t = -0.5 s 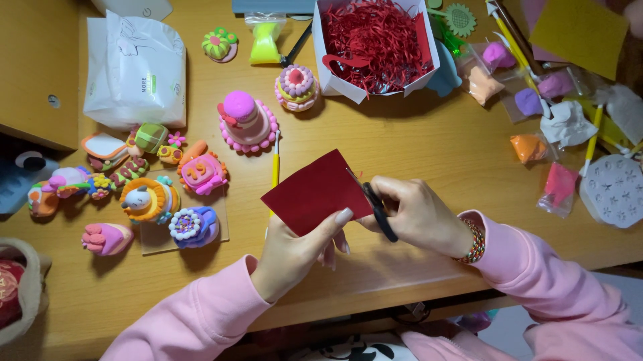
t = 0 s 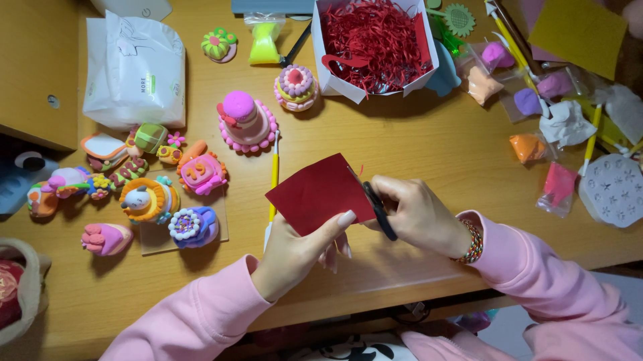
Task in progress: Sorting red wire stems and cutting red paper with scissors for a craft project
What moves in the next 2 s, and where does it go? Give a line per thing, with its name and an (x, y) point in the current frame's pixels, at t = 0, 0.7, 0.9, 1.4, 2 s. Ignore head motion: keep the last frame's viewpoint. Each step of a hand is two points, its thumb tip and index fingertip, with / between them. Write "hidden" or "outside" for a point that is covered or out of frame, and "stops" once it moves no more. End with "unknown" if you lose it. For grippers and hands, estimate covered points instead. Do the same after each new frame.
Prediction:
dark red paper sheet: (320, 194) (328, 198) (329, 200) (330, 199) (280, 171)
left hand: (349, 216)/(350, 226) (354, 224)/(356, 235) (355, 225)/(358, 236) (356, 226)/(356, 238) (319, 190)/(324, 207)
right hand: (355, 225)/(375, 212) (357, 220)/(374, 210) (361, 215)/(377, 212) (372, 210)/(382, 211) (356, 224)/(368, 207)

